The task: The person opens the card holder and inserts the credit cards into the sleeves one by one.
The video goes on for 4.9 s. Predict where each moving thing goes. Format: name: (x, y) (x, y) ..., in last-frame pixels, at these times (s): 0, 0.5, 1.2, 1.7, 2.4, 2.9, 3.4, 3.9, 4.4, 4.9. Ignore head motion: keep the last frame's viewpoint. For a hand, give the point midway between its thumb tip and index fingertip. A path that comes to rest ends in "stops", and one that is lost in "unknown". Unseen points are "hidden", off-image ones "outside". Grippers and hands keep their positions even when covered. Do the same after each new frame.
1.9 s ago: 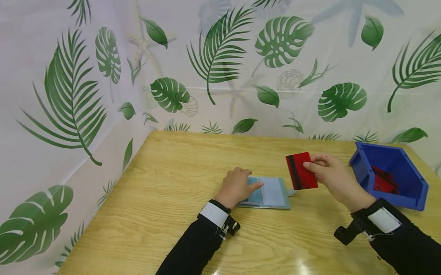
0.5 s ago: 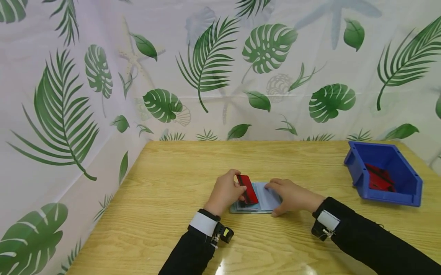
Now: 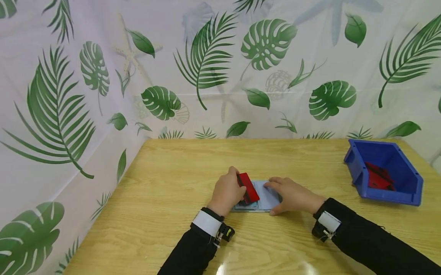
red credit card: (248, 188) (258, 194) (264, 195) (274, 193) (268, 194) (268, 194) (267, 193) (268, 195) (264, 191) (250, 192)
left hand: (247, 177) (255, 182) (261, 183) (275, 187) (244, 186) (241, 185) (242, 186) stops
right hand: (269, 194) (269, 194) (268, 192) (270, 192) (271, 189) (271, 187) (272, 190) (271, 188) (263, 177) (247, 180)

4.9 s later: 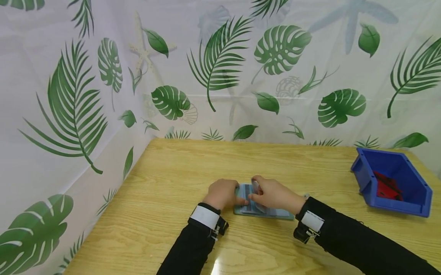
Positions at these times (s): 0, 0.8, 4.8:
right hand: (254, 183) (255, 194) (385, 167)

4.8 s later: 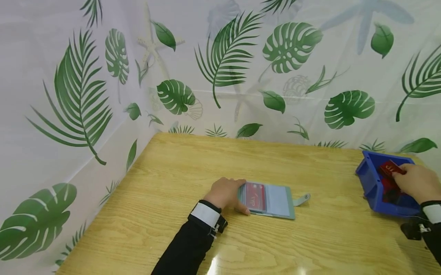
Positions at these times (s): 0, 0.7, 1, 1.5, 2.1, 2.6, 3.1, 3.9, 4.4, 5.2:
red credit card: (393, 172) (330, 164) (303, 176) (279, 192) (275, 199) (275, 197) (272, 197) (272, 198) (266, 197) (257, 194)
right hand: (391, 171) (330, 156) (304, 167) (286, 182) (281, 189) (281, 186) (279, 188) (279, 189) (274, 188) (264, 186)

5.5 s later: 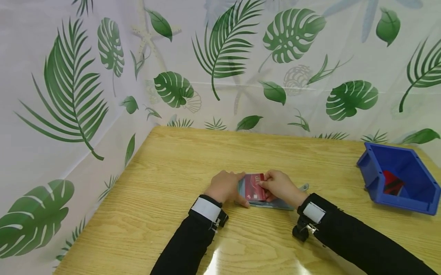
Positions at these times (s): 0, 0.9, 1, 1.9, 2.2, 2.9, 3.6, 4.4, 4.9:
light teal card holder: (266, 192) (266, 192) (265, 192) (265, 192) (265, 192) (267, 192) (279, 192) stops
left hand: (252, 185) (252, 184) (252, 184) (252, 183) (250, 177) (253, 171) (282, 184) stops
right hand: (263, 179) (267, 184) (271, 185) (293, 193) (294, 193) (294, 193) (296, 193) (306, 192) (294, 182)

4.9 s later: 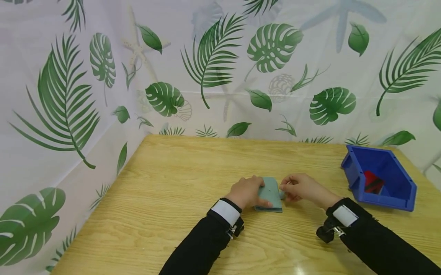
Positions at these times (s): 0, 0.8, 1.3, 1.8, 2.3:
right hand: (282, 184) (271, 184) stops

